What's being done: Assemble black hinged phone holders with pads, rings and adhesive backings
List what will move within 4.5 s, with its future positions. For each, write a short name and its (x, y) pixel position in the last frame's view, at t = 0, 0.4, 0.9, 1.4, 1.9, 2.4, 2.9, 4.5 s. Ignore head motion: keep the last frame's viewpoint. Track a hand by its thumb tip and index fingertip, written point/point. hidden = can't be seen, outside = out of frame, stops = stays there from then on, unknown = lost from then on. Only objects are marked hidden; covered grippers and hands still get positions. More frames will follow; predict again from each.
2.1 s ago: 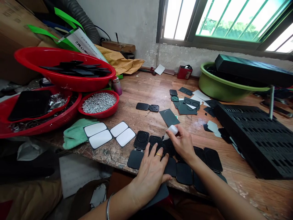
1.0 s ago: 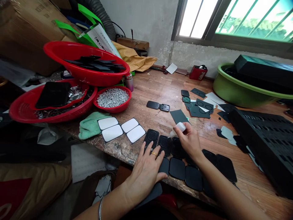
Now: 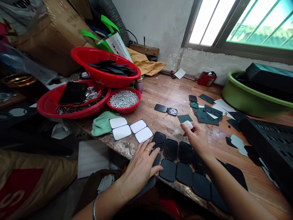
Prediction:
small white glue bottle: (184, 128) (170, 124) (161, 130) (186, 126) (290, 183) outside outside outside
left hand: (161, 169)/(160, 150) (158, 169)/(160, 151) (158, 168)/(160, 151) (157, 164)/(159, 150) (166, 156)/(167, 147) (177, 163)/(179, 157) (181, 163)/(184, 157) (186, 164)/(189, 159)
right hand: (182, 124)/(183, 127) (168, 122)/(170, 125) (160, 130)/(164, 133) (184, 124)/(184, 125) (277, 186)/(272, 175) (283, 196)/(289, 198) (292, 211)/outside (268, 133)/(274, 136)

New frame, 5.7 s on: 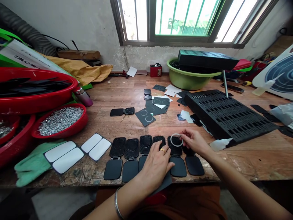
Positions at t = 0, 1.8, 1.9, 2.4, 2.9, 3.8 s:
silver magnet ring: hidden (208, 98) (211, 91) (191, 133) (187, 140) hidden
dark cover pad with embossed circle: (163, 182) hidden hidden hidden hidden (169, 201)
left hand: (173, 164)/(172, 151) (184, 162)/(181, 144) (184, 162)/(181, 144) (186, 161)/(182, 144) (187, 159)/(182, 143) (184, 185)/(181, 162)
right hand: (180, 134)/(180, 137) (212, 91)/(213, 92) (214, 89)/(214, 90) (197, 139)/(193, 138) (193, 146)/(189, 146) (174, 146)/(172, 137)

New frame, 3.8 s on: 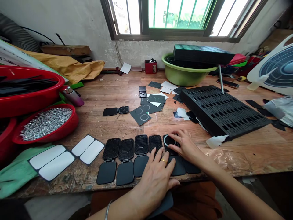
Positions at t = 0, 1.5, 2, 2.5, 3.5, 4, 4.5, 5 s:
silver magnet ring: hidden hidden hidden (198, 85) (154, 143) stops
silver magnet ring: hidden hidden hidden hidden hidden hidden (197, 85) (140, 141)
dark cover pad with embossed circle: (165, 204) hidden hidden hidden (145, 191) (137, 195) (130, 199) (129, 203)
left hand: (180, 186)/(177, 162) (149, 174)/(151, 156) (152, 174)/(152, 157) (151, 175)/(152, 157) (152, 170)/(152, 149) (150, 169)/(153, 147) (139, 178)/(138, 156) (142, 180)/(139, 157)
right hand: (170, 145)/(168, 136) (202, 80)/(206, 84) unknown

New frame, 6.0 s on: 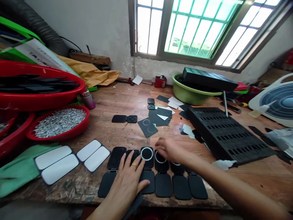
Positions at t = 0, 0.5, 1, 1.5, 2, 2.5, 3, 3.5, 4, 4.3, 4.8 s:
silver magnet ring: hidden hidden hidden hidden hidden hidden hidden (168, 113) (120, 154) (121, 156) (122, 156)
dark cover pad with embossed circle: (135, 205) (128, 213) outside outside outside (118, 210) (110, 214) (100, 219) (102, 219) (103, 219) (103, 212)
left hand: (148, 179)/(147, 160) (134, 189)/(136, 167) (133, 194)/(132, 169) (130, 193)/(132, 169) (132, 192)/(132, 169) (129, 181)/(131, 165) (112, 180)/(114, 163) (114, 183)/(116, 168) (114, 187)/(117, 169) (114, 187)/(117, 169) (116, 177)/(118, 165)

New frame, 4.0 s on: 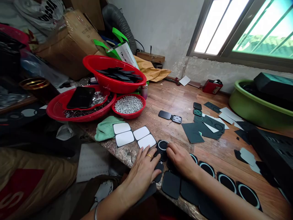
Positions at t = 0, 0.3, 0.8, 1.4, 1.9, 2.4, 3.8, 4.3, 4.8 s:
dark cover pad with embossed circle: (148, 191) (149, 191) (149, 185) (162, 198) (175, 212) (173, 201) (156, 170) (161, 164) (184, 150)
dark backing sheet with two circles: (193, 133) (193, 133) (193, 133) (193, 133) (193, 133) (193, 133) (176, 146) (184, 146) (195, 131)
left hand: (158, 171)/(162, 156) (158, 170)/(162, 157) (160, 163)/(163, 154) (179, 179)/(185, 166) (186, 187)/(193, 175) (181, 177)/(188, 167) (186, 159)/(186, 152) (183, 144)/(186, 150) unknown
right hand: (168, 153)/(168, 155) (167, 155)/(167, 156) (169, 155)/(167, 152) (248, 202)/(241, 193) (269, 219)/(262, 211) (212, 157)/(212, 155) (189, 157)/(187, 147) (201, 157)/(196, 151) (196, 144)/(195, 144)

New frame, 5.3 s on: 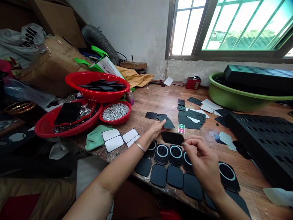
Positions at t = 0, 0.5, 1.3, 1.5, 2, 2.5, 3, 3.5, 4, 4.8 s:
silver magnet ring: (152, 145) (150, 145) (147, 144) (140, 141) hidden hidden hidden hidden hidden (172, 164)
black hinged phone holder: (147, 157) (147, 157) (143, 155) (135, 153) (156, 182) (161, 184) (161, 185) (160, 185) (160, 185) (159, 181)
dark cover pad with embossed circle: (173, 138) (165, 139) (171, 150) (171, 153) (171, 172) (175, 175) (174, 176) (174, 175) (172, 175) (177, 174)
left hand: (165, 118)/(166, 122) (167, 143)/(166, 138) (145, 162)/(143, 142) (139, 155)/(135, 141) (159, 177)/(166, 164) (164, 178)/(172, 164) (164, 178)/(172, 165) (163, 178)/(170, 165) (163, 183)/(170, 164) (162, 177)/(167, 162)
right hand: (185, 145)/(185, 146) (177, 145)/(176, 140) (176, 146)/(182, 152) (176, 148)/(179, 153) (177, 165)/(181, 166) (182, 167)/(185, 170) (179, 167)/(186, 171) (179, 168)/(183, 171) (180, 167)/(184, 173) (185, 173)/(190, 180)

